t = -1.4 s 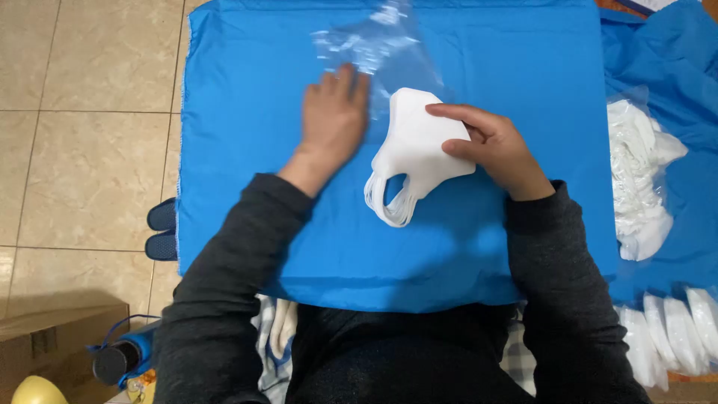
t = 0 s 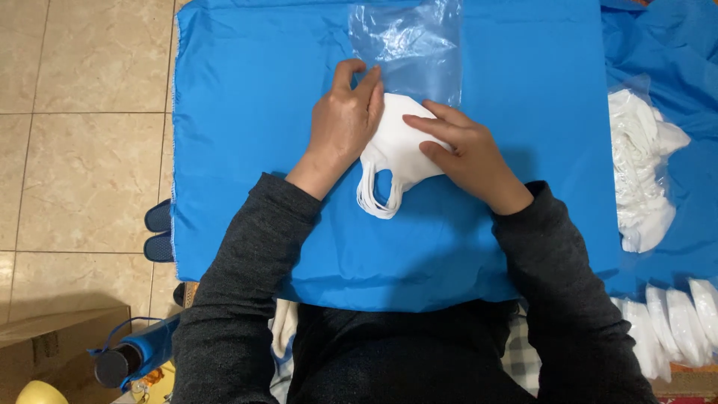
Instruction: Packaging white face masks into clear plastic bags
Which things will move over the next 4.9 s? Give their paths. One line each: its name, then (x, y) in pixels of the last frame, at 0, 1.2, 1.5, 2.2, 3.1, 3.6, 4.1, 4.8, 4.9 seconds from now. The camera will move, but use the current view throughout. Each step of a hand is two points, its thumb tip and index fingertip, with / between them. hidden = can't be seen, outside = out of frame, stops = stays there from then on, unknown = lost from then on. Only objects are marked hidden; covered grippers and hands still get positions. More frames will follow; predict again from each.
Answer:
stack of white face masks: (402, 146) (394, 124) (387, 124) (393, 96) (396, 44) (386, 25) (393, 36) (399, 42) (399, 42)
clear plastic bag: (406, 50) (392, 54) (390, 55) (401, 50) (393, 48) (388, 41) (391, 50) (396, 53) (397, 52)
left hand: (380, 86)/(378, 68) (379, 108)/(377, 108) (378, 107)/(373, 109) (351, 105)/(359, 83) (368, 122)/(373, 88) (366, 125)/(358, 76) (346, 107)/(350, 88) (388, 90)/(352, 46) (392, 94)/(352, 48)
right hand: (425, 143)/(408, 119) (421, 145)/(408, 101) (397, 119)/(391, 99) (421, 99)/(377, 81) (423, 78)/(374, 25) (381, 49)/outside (399, 87)/(385, 50) (388, 87)/(400, 56) (398, 88)/(405, 56)

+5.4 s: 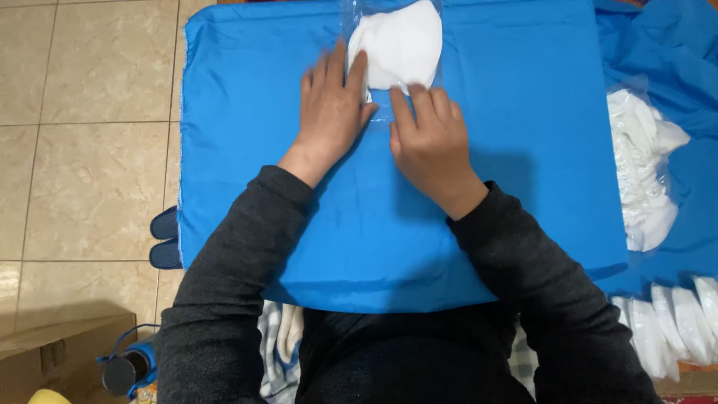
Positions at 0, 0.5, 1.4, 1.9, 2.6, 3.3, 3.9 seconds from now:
stack of white face masks: (397, 47) (396, 49) (396, 57) (397, 58) (664, 105) (711, 245) (637, 329)
clear plastic bag: (393, 56) (394, 60) (393, 56) (393, 58) (665, 102) (711, 245) (637, 329)
left hand: (373, 107)/(362, 51) (346, 87)/(348, 96) (369, 94)/(359, 100) (364, 89)/(341, 47) (364, 103)/(369, 72) (292, 65)/(296, 47) (286, 67)/(290, 51)
right hand: (407, 108)/(393, 89) (413, 136)/(404, 101) (441, 81)/(438, 93) (434, 76)/(439, 85) (637, 138)/(711, 85) (701, 274)/outside (660, 173)/(701, 160)

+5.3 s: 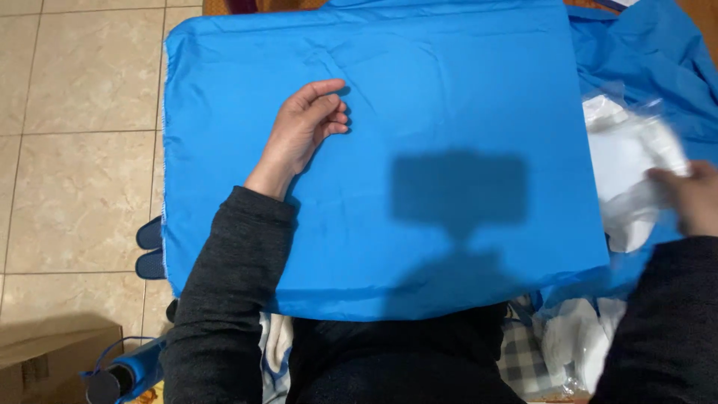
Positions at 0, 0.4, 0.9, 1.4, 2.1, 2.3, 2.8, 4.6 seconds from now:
stack of white face masks: (630, 157) (579, 146) (371, 103) (350, 85) (344, 83) (341, 96) (341, 157) (411, 120)
clear plastic bag: (633, 159) (568, 144) (398, 103) (354, 90) (352, 92) (348, 103) (343, 161) hidden
bagged pack of white masks: (628, 204) (570, 193) (416, 164) (410, 150) (625, 154) (632, 160) (611, 162) (611, 162)
left hand: (337, 98)/(344, 83) (343, 103)/(350, 89) (327, 100)/(348, 71) (320, 93)/(314, 73) (315, 89)/(316, 61) (296, 74)/(322, 60) (364, 142)/(384, 123) unknown

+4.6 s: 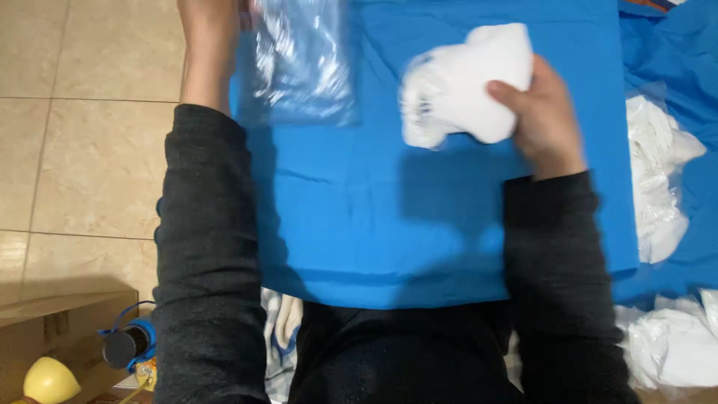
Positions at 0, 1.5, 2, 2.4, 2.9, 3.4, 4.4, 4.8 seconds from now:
stack of white face masks: (469, 88) (547, 57) (551, 51) (542, 55) stops
white face mask: hidden hidden (565, 51) (565, 40) (446, 71) (438, 87) stops
right hand: (490, 88)/(501, 51) (568, 64)/(601, 43) (580, 67)/(608, 51) (587, 53)/(592, 55) (472, 82)/(490, 41) (465, 94)/(459, 84) (573, 71)/(598, 57) (575, 74)/(585, 68)

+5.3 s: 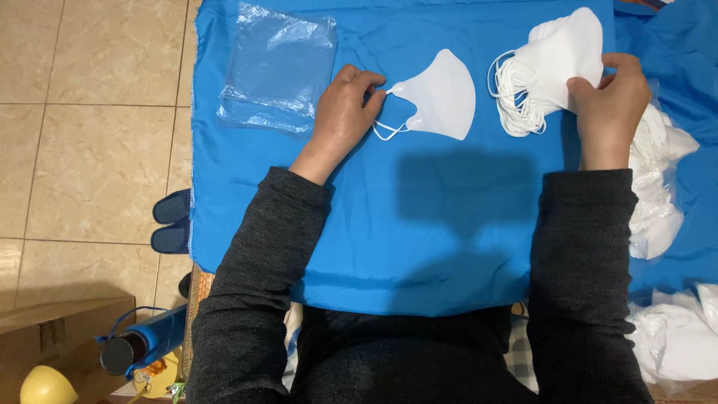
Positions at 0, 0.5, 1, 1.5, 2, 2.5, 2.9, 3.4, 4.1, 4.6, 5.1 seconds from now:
white face mask: (565, 56) (551, 43) (449, 78) (438, 93) (441, 94) (441, 94) (441, 94) (441, 94) (441, 94) hidden hidden
white face mask: hidden hidden (561, 61) (561, 61) (561, 61) (561, 61) (560, 58) (562, 54) (461, 76) (442, 89) (441, 96)
left hand: (381, 91)/(382, 80) (402, 82)/(392, 46) (387, 85)/(393, 63) (375, 99)/(384, 88) (388, 89)/(381, 79) (385, 89)/(381, 79) (385, 88)/(381, 77) (387, 82)/(386, 67) (391, 82)/(397, 57) (377, 101)/(387, 80) (390, 103)/(386, 78)
right hand: (575, 81)/(602, 62) (572, 61)/(579, 67) (478, 92)/(489, 55) (467, 109)/(462, 90) (573, 66)/(586, 46) (577, 80)/(599, 65) (578, 81)/(590, 74) (601, 62)/(602, 63) (486, 86)/(484, 82) (467, 97)/(467, 77) (479, 90)/(481, 74)

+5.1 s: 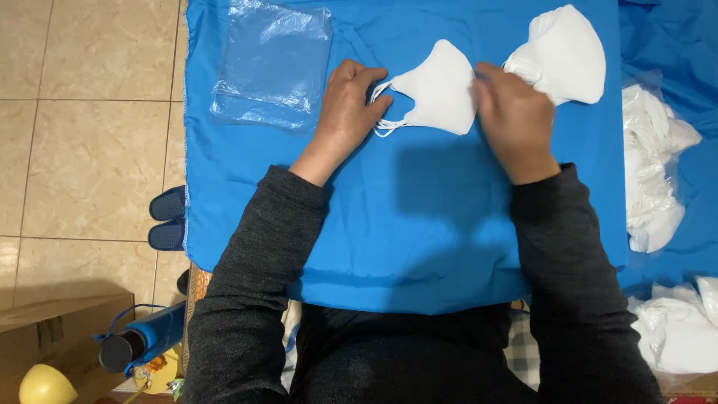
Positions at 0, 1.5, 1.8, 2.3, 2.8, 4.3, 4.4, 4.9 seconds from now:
white face mask: (568, 53) (545, 49) (466, 70) (446, 80) (437, 87) stops
white face mask: hidden hidden (568, 52) (568, 52) (568, 52) (566, 53) (566, 49) (465, 72)
left hand: (388, 97)/(384, 70) (397, 82)/(389, 48) (428, 111)/(417, 45) (385, 81)/(388, 55) (378, 95)/(383, 72) (385, 79)/(382, 65) (387, 76)/(382, 60) (428, 99)/(426, 55)
right hand: (480, 83)/(482, 66) (572, 58)/(594, 52) (490, 78)/(511, 75) (476, 89)/(472, 78) (467, 97)/(462, 84) (592, 71)/(596, 70) (597, 60)/(601, 62) (489, 81)/(505, 79)

